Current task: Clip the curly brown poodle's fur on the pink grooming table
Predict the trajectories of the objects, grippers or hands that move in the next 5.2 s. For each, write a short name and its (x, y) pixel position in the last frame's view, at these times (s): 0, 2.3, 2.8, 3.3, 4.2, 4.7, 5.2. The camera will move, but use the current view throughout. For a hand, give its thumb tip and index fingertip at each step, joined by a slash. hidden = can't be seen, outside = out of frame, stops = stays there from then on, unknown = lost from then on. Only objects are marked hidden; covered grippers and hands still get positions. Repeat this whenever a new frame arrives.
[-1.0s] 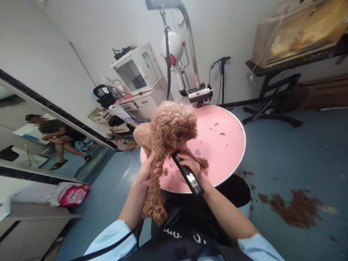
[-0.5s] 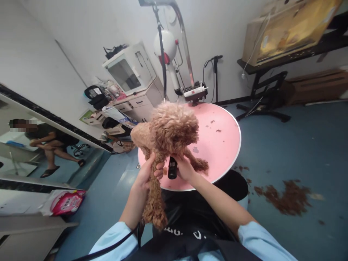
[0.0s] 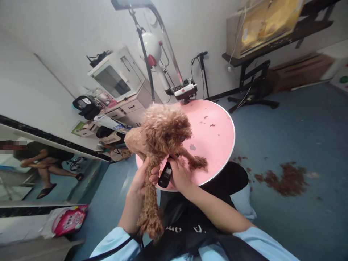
black and white electric hair clipper: (166, 173) (199, 167) (189, 170) (183, 174) (192, 151) (194, 154) (194, 158)
right hand: (171, 171)/(165, 160) (193, 153)/(189, 159) (190, 164)/(186, 168) (182, 166)/(178, 170) (183, 156)/(184, 150) (184, 158)/(185, 151) (189, 163)/(189, 154)

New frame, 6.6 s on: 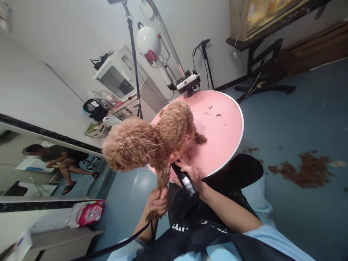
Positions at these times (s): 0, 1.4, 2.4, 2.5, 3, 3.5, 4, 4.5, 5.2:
black and white electric hair clipper: (184, 180) (193, 151) (184, 175) (182, 173) (185, 158) (185, 152) (180, 162) (198, 159) (185, 145)
curly brown poodle: (155, 140) (153, 137) (155, 136) (154, 136) (155, 139) (154, 138) (154, 138) (160, 133) hidden
left hand: (157, 191)/(158, 200) (152, 196)/(151, 206) (152, 194)/(152, 205) (152, 193)/(153, 204) (159, 192)/(161, 202) (159, 191)/(162, 201) (165, 189)/(167, 199) (187, 184)/(177, 167) unknown
right hand: (174, 181)/(180, 172) (190, 155)/(187, 157) (178, 181)/(175, 171) (178, 180)/(175, 170) (183, 155)/(181, 153) (184, 151)/(179, 153) (181, 155)/(177, 155) (191, 163)/(193, 162) (168, 151)/(170, 142)

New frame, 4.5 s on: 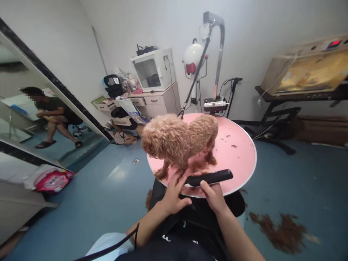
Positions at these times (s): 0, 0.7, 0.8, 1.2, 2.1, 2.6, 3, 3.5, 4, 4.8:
black and white electric hair clipper: (209, 178) (219, 163) (214, 159) (190, 184) (199, 192) (199, 195) (203, 195) (201, 195) (195, 176) (184, 188)
curly brown poodle: (182, 138) hidden hidden hidden (195, 144) (196, 144) (194, 144) (195, 144) (198, 142) (204, 145)
right hand: (202, 179)/(203, 178) (195, 160)/(200, 152) (194, 161)/(199, 153) (182, 183)/(187, 175) (189, 183)/(195, 178) (187, 184)/(196, 179) (189, 182)/(197, 177) (191, 182)/(200, 178) (186, 174)/(194, 172) (186, 181)/(185, 184)

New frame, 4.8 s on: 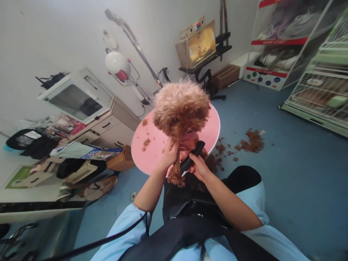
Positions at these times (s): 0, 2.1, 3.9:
black and white electric hair clipper: (192, 157) (175, 157) (199, 170)
curly brown poodle: (181, 116) (174, 113) (179, 119)
left hand: (177, 141)/(180, 138) (181, 135)/(180, 142) (174, 141)/(173, 144)
right hand: (189, 151)/(190, 156) (172, 165)/(177, 157) (194, 176)/(192, 172)

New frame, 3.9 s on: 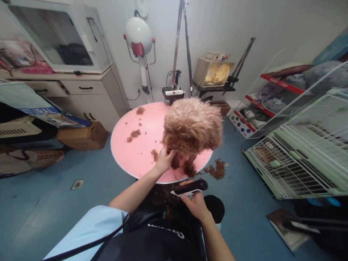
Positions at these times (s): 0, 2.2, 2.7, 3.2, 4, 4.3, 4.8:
black and white electric hair clipper: (190, 188) (178, 185) (204, 179) (200, 168) (195, 163) (194, 160) (192, 157)
curly brown poodle: (190, 130) hidden (167, 132) (165, 131) (162, 130) stops
right hand: (182, 192)/(181, 186) (174, 187)/(177, 187) (203, 180)/(200, 173) (194, 169)/(197, 161) (193, 164)/(192, 157) (194, 160)/(192, 155) (190, 158)/(188, 153)

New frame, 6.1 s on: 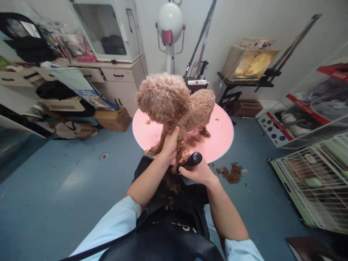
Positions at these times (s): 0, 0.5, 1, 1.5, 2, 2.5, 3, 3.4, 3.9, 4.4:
black and white electric hair clipper: (190, 162) (207, 162) (223, 140) (210, 132) (189, 143) (197, 149) outside outside (185, 160) (218, 154)
curly brown poodle: (176, 108) (177, 107) (176, 109) (176, 109) (175, 110) (173, 115) (172, 110) (181, 105) (194, 98) (208, 91)
right hand: (182, 166)/(183, 162) (188, 164)/(190, 161) (211, 139)/(213, 136) (203, 135)/(201, 129) (186, 146)/(187, 141) (188, 143)/(194, 139) (312, 210)/(310, 198) (295, 186)/(276, 186) (180, 149)/(177, 150) (217, 151)/(215, 148)

